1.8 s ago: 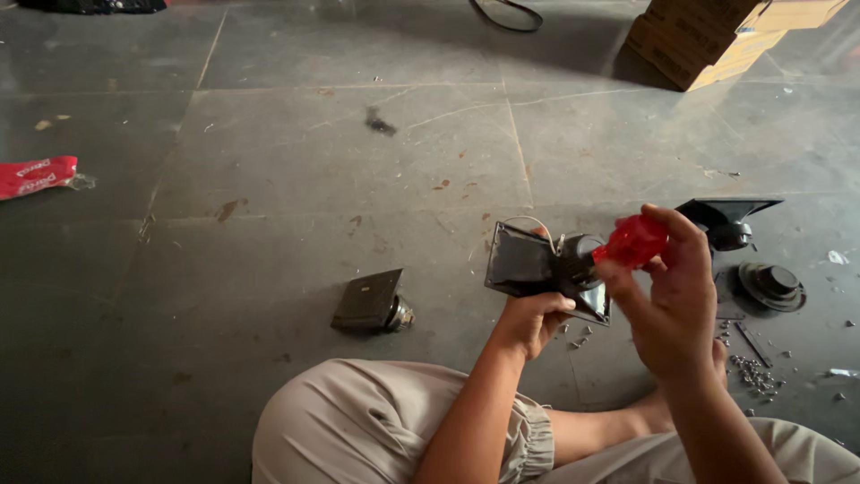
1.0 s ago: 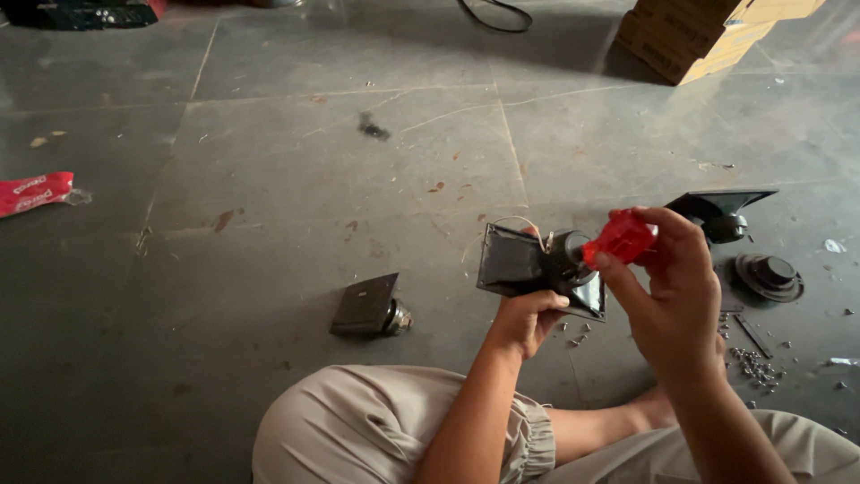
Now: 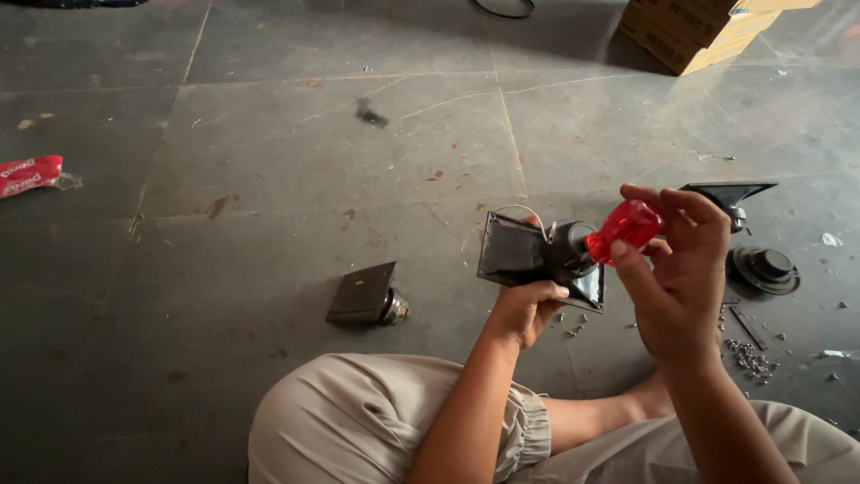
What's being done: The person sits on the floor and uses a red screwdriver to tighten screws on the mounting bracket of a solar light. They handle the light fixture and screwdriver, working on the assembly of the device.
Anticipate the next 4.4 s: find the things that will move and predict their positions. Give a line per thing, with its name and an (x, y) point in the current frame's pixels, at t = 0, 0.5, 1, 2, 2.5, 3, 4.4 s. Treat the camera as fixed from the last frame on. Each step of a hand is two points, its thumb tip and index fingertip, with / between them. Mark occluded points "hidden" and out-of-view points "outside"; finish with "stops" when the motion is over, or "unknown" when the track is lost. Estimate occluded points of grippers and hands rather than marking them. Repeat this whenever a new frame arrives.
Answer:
red-handled screwdriver: (623, 231) (628, 233) (635, 277) (625, 279) (623, 317) (622, 341) (721, 239)
black horn-shaped fixture with red block and white wires: (542, 259) (540, 257) (531, 247) (533, 248) (517, 244) (520, 245) (557, 271)
left hand: (560, 294)/(535, 226) (559, 291)/(535, 225) (550, 282)/(514, 210) (550, 283)/(516, 210) (537, 274)/(498, 212) (536, 275)/(498, 210) (525, 253)/(594, 247)
right hand: (617, 245)/(667, 196) (619, 248)/(647, 208) (596, 266)/(598, 263) (589, 266)/(597, 257) (581, 297)/(589, 292) (583, 303)/(588, 292) (670, 255)/(726, 219)

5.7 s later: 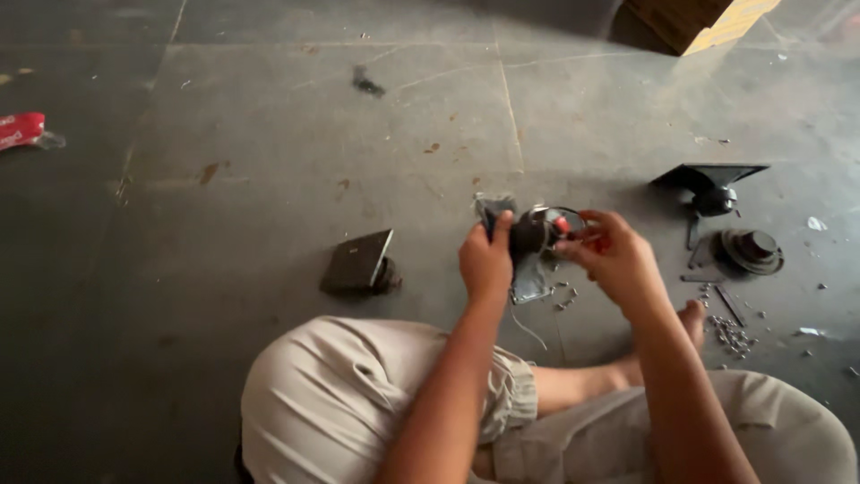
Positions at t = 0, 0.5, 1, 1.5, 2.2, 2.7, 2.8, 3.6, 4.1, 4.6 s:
red-handled screwdriver: (597, 242) (669, 255) (661, 275) (625, 273) (658, 255) (691, 237) (697, 236) (633, 247) (630, 248) (638, 249)
black horn-shaped fixture with red block and white wires: (521, 245) (478, 258) (470, 252) stops
black horn-shaped fixture with brown block: (360, 265) (360, 265) (360, 265) (423, 212) (553, 286) (534, 267) (530, 264) (521, 251) (525, 256) (530, 260)
left hand: (508, 214)/(498, 235) (456, 240)/(450, 247) (403, 208)/(381, 177) (389, 199)/(388, 172) (545, 269)/(577, 274) (498, 225)/(573, 242) (492, 222)/(565, 237) (480, 219)/(548, 225) (488, 222)/(548, 236) (493, 222)/(557, 242)
right hand: (560, 247)/(580, 214) (640, 248)/(659, 231) (671, 236)/(675, 228) (629, 233)/(630, 223) (580, 252)/(572, 237) (685, 236)/(704, 205) (679, 244)/(713, 207) (606, 246)/(648, 227) stops

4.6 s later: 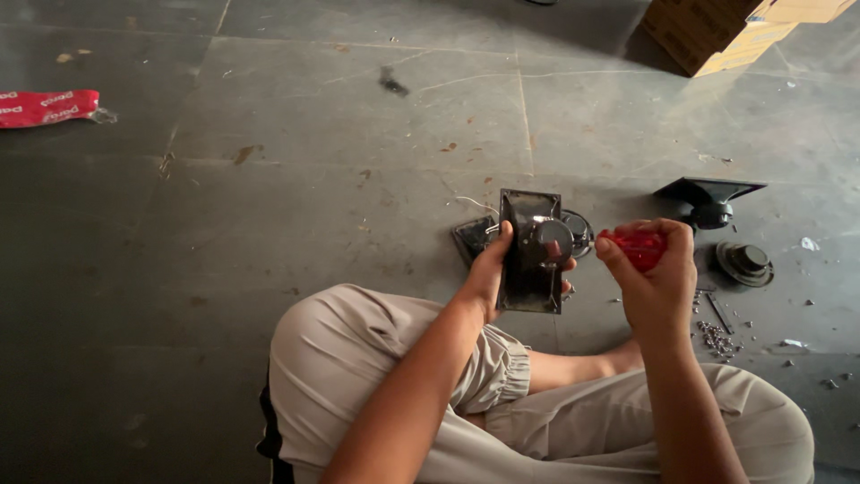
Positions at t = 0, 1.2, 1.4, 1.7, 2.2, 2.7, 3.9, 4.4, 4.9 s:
red-handled screwdriver: (632, 247) (625, 260) (621, 262) (632, 272) (633, 262) (634, 259) (640, 252) (633, 258) (639, 262)
black horn-shaped fixture with brown block: (532, 251) (544, 256) (544, 255) (546, 257) (542, 250) (545, 253) (544, 254) (545, 254) (552, 264)
left hand: (501, 217)/(559, 240) (526, 227)/(550, 244) (523, 228)/(551, 248) (526, 227)/(556, 241) (522, 222)/(558, 242) (526, 224)/(566, 248) (517, 219)/(570, 242) (522, 221)/(573, 244) (531, 228)/(581, 255)
right hand: (603, 242)/(644, 229) (614, 248)/(638, 242) (610, 262)/(629, 246) (621, 285)/(622, 267) (645, 241)/(649, 260) (615, 273)/(647, 231) (626, 240)/(663, 235) (620, 263)/(648, 233) (628, 245)/(660, 258)

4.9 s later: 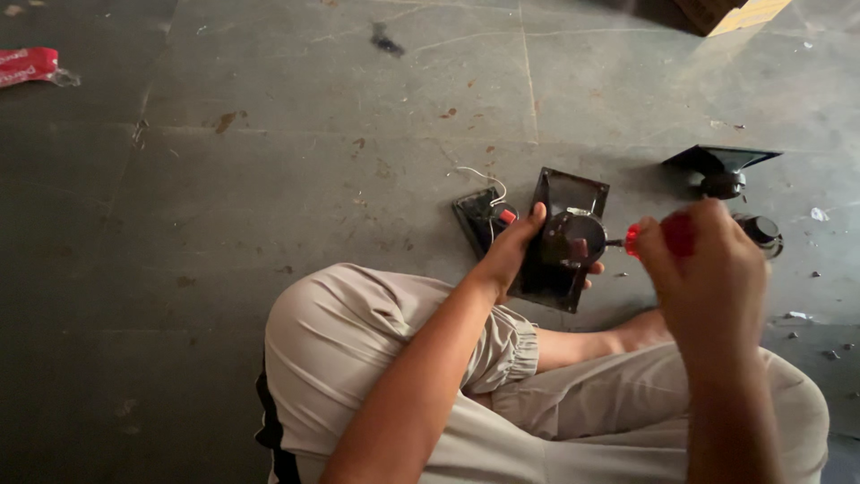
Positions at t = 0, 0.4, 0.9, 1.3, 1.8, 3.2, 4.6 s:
red-handled screwdriver: (656, 238) (647, 239) (651, 242) (657, 240) (651, 243) (644, 235) (670, 205)
black horn-shaped fixture with brown block: (560, 239) (563, 239) (563, 239) (565, 241) (563, 242) (565, 245) (540, 217)
left hand: (538, 201)/(589, 229) (541, 200)/(591, 226) (543, 200)/(592, 226) (543, 200)/(593, 230) (545, 202)/(593, 231) (540, 203)/(592, 233) (502, 180)/(569, 194)
right hand: (645, 220)/(678, 234) (624, 234)/(654, 221) (627, 250)/(666, 207) (633, 218)/(655, 226) (618, 244)/(666, 210) (675, 189)/(666, 210) (683, 211)/(708, 174)

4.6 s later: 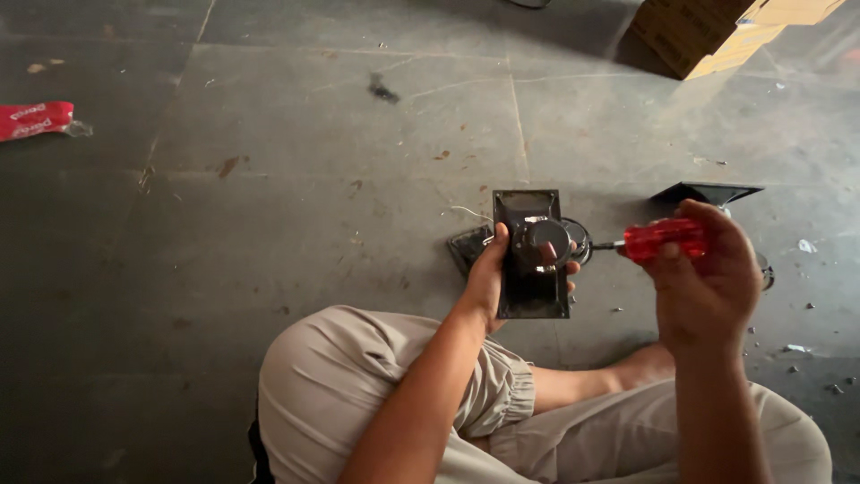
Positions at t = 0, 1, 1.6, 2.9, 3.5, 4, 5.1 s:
red-handled screwdriver: (656, 242) (630, 259) (621, 236) (605, 240) (624, 227) (611, 236) (610, 250)
black horn-shaped fixture with brown block: (532, 254) (537, 256) (543, 256) (545, 262) (551, 260) (548, 260) (554, 274)
left hand: (494, 218)/(560, 231) (506, 225)/(547, 236) (521, 233)/(575, 245) (522, 237)/(576, 245) (531, 235)/(581, 245) (527, 236)/(575, 245) (531, 237)/(556, 240)
right hand: (669, 247)/(690, 212) (608, 251)/(639, 243) (619, 237)/(643, 228) (627, 257)/(597, 236) (610, 258)/(600, 210) (613, 250)/(629, 224) (605, 243)/(620, 221)

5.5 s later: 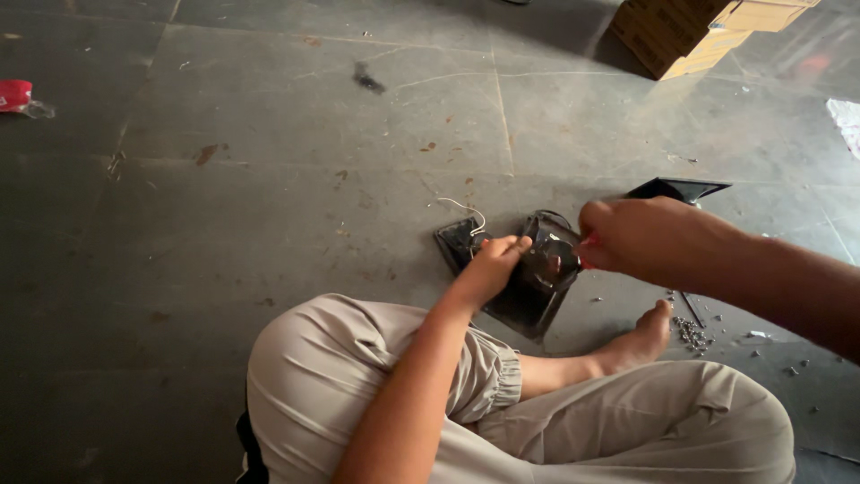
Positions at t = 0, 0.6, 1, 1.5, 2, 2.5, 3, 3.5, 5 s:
red-handled screwdriver: (587, 251) (598, 234) (581, 230) (587, 215) (587, 208) (584, 213) (594, 221) (589, 214) (604, 220)
black horn-shaped fixture with brown block: (535, 276) (526, 254) (524, 253) (523, 252) (514, 250) (512, 250) (519, 249) stops
left hand: (528, 237)/(526, 243) (518, 215)/(512, 240) (515, 214)/(520, 237) (514, 212)/(522, 235) (500, 212)/(509, 229) (502, 211)/(509, 230) (507, 209)/(515, 225) stops
right hand: (583, 257)/(596, 237) (586, 261)/(583, 206) (568, 225)/(600, 212) (584, 232)/(577, 193) (560, 224)/(604, 173) (572, 226)/(591, 174) (566, 232)/(625, 190) (588, 226)/(600, 184) (603, 225)/(614, 186)

